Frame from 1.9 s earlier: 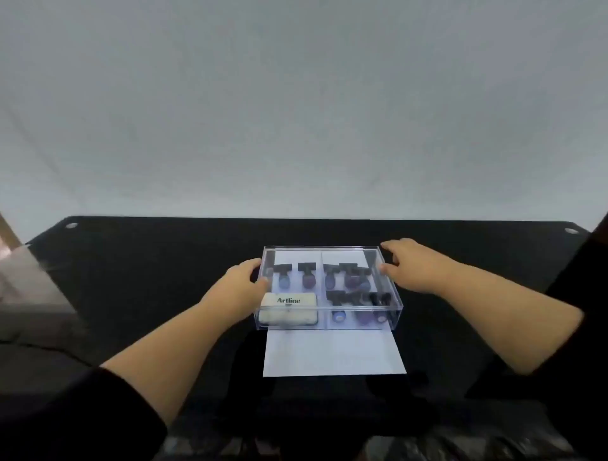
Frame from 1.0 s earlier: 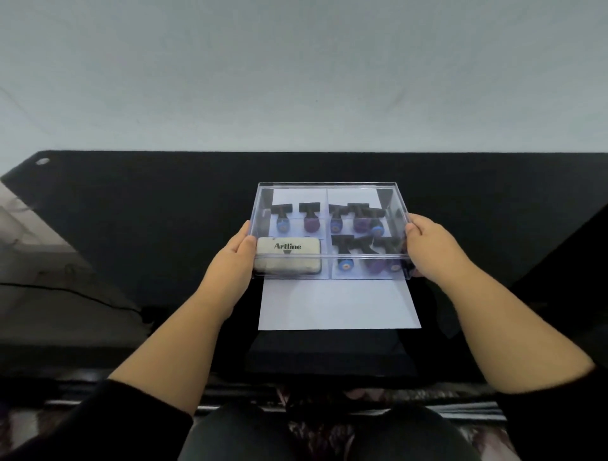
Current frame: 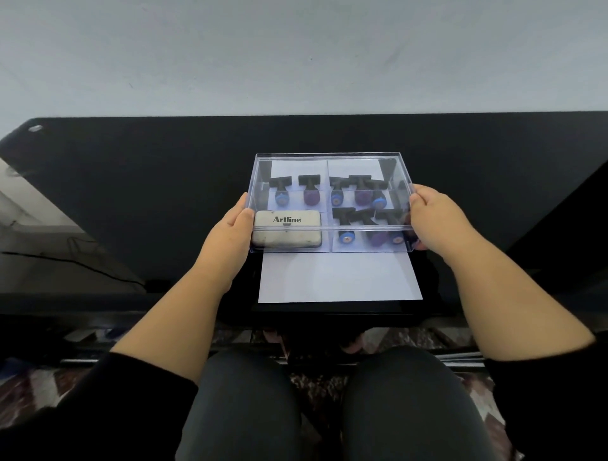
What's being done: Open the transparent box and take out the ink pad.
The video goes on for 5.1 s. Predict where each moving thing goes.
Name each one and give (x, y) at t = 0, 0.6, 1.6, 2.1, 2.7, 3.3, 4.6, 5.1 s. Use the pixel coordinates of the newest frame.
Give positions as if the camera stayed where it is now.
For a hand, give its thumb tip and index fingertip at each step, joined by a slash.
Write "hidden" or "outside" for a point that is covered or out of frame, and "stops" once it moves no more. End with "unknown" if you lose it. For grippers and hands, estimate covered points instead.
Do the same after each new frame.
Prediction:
clear plastic lid: (332, 190) (331, 192) (149, 197) (155, 218) (155, 218) (144, 220) stops
Artline ink pad: (287, 228) (287, 228) (287, 228) (287, 228) (287, 228) (287, 228) (287, 218) (298, 209)
left hand: (251, 210)/(260, 186) (244, 208)/(262, 185) (46, 240)/(71, 239) (61, 259)/(62, 246) (83, 254)/(49, 245) (242, 185)/(244, 160) (271, 196)/(273, 177) (272, 190)/(275, 179)
right hand: (415, 194)/(395, 189) (416, 190)/(398, 194) (225, 179)/(222, 184) (230, 196)/(223, 199) (216, 189)/(220, 197) (276, 177)/(290, 194) (300, 187)/(305, 191) (317, 182)/(317, 190)

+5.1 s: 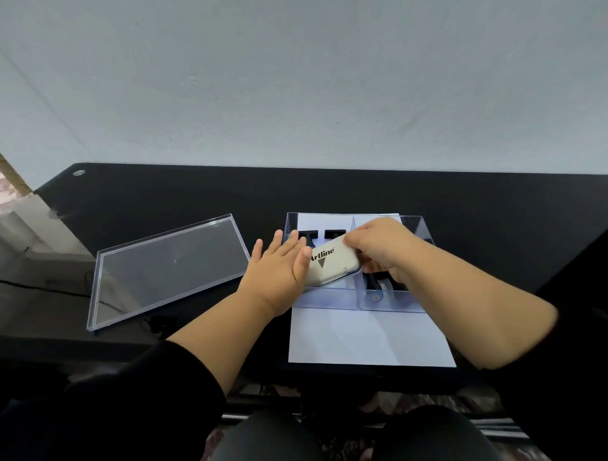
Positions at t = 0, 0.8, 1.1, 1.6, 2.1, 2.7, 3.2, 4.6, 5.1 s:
clear compartment box of stamps: (361, 267) (361, 267) (361, 267) (361, 267) (361, 267) (361, 267) (358, 257) (344, 189) (343, 188)
Artline ink pad: (326, 262) (479, 245) (482, 276) (472, 290) (468, 293) (467, 300) stops
left hand: (305, 247)/(305, 234) (421, 257)/(410, 236) (422, 262)/(415, 236) (420, 262)/(415, 236) (420, 263)/(415, 237) (321, 253)/(323, 221) (280, 260)/(284, 219) (285, 191)/(286, 161) (292, 188)/(290, 173)
right hand: (348, 240)/(346, 246) (536, 225)/(512, 227) (535, 267)/(517, 262) (523, 282)/(511, 275) (513, 301)/(508, 303) (433, 252)/(436, 235) (439, 258)/(428, 244) (399, 185)/(395, 184) (395, 179)/(397, 177)

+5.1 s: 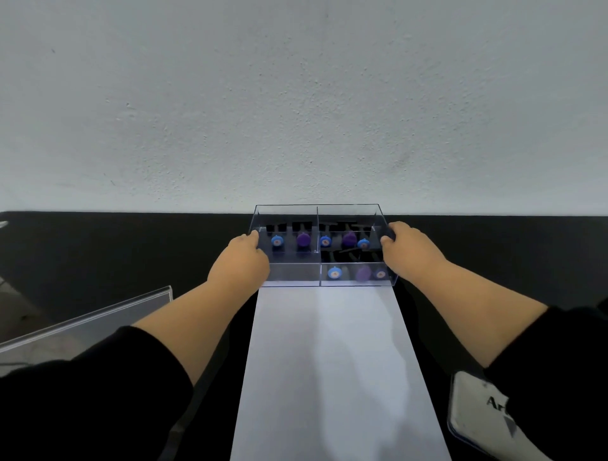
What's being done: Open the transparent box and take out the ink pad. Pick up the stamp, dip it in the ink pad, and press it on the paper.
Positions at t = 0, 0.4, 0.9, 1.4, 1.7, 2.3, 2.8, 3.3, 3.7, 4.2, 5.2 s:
Artline ink pad: (502, 421) (502, 421) (501, 418) (473, 383) (465, 358) (470, 361) (467, 345) (465, 347) (465, 348) (448, 360) (448, 360)
left hand: (252, 250)/(252, 228) (332, 296)/(346, 270) (465, 435)/(444, 352) (452, 402)/(433, 331) (439, 370)/(424, 306) (439, 368)/(424, 301) (440, 367)/(425, 300) (442, 367)/(426, 301) (440, 368)/(425, 301) (409, 319)/(416, 292) (270, 240)/(266, 219)
right hand: (385, 235)/(387, 231) (393, 272)/(390, 277) (499, 455)/(466, 372) (486, 417)/(445, 350) (470, 383)/(436, 329) (482, 369)/(459, 339) (511, 286)/(493, 271) (506, 295)/(498, 284) (505, 300)/(496, 288) (475, 269)/(459, 265) (289, 220)/(297, 236)

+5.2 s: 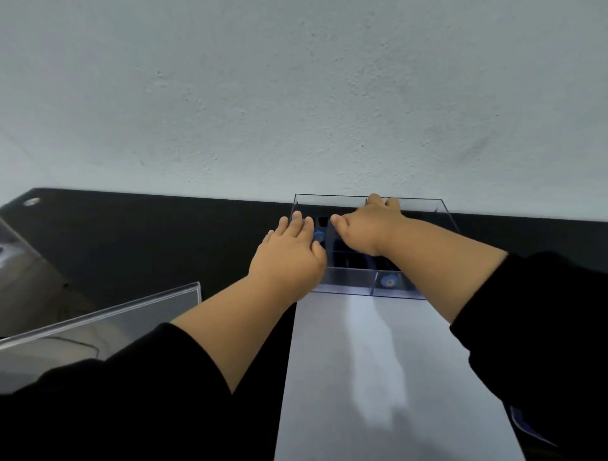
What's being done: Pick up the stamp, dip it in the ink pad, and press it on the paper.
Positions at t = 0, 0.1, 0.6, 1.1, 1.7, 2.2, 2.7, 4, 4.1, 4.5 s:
black stamp with purple top: hidden hidden (342, 206) (465, 244) outside (560, 332) (535, 303) (450, 300) (449, 300) (474, 288)
left hand: (312, 236)/(307, 210) (312, 236)/(307, 209) (311, 236)/(305, 209) (365, 310)/(358, 257) (379, 365)/(371, 315) (369, 356)/(351, 307) (372, 345)/(357, 297) stops
right hand: (334, 214)/(341, 232) (334, 213)/(345, 239) (346, 202)/(345, 197) (441, 250)/(434, 217) (601, 396)/outside (559, 333)/(562, 313) (536, 304)/(537, 283) (449, 295)/(446, 262) (449, 295)/(445, 261) (468, 292)/(468, 261)

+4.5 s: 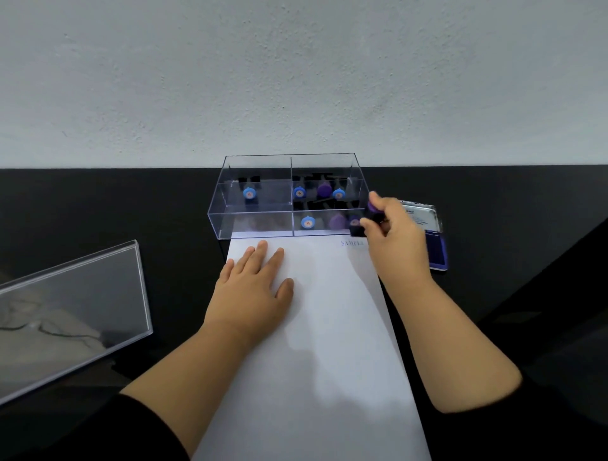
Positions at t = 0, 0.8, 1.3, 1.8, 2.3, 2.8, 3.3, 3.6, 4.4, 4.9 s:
black stamp with purple top: (370, 219) (412, 209) (412, 210) (414, 217) (410, 225) (410, 226) (372, 232) (359, 238) (399, 217) (410, 216)
right hand: (364, 221)/(364, 197) (408, 209)/(417, 184) (406, 211)/(415, 185) (412, 217)/(412, 190) (406, 225)/(407, 205) (407, 225)/(408, 205) (365, 230)/(367, 204) (354, 235)/(353, 207) (389, 219)/(392, 198) (397, 216)/(405, 191)

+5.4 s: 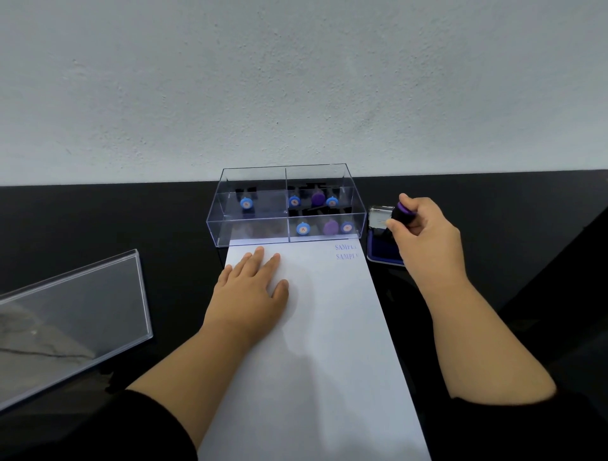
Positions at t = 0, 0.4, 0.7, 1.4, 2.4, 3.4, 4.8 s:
black stamp with purple top: (401, 218) (404, 217) (406, 221) (399, 232) (360, 247) (404, 224) (410, 227)
right hand: (390, 219)/(396, 196) (393, 218)/(398, 198) (400, 221)/(402, 197) (393, 232)/(395, 212) (354, 244)/(352, 218) (392, 226)/(400, 202) (403, 229)/(405, 204)

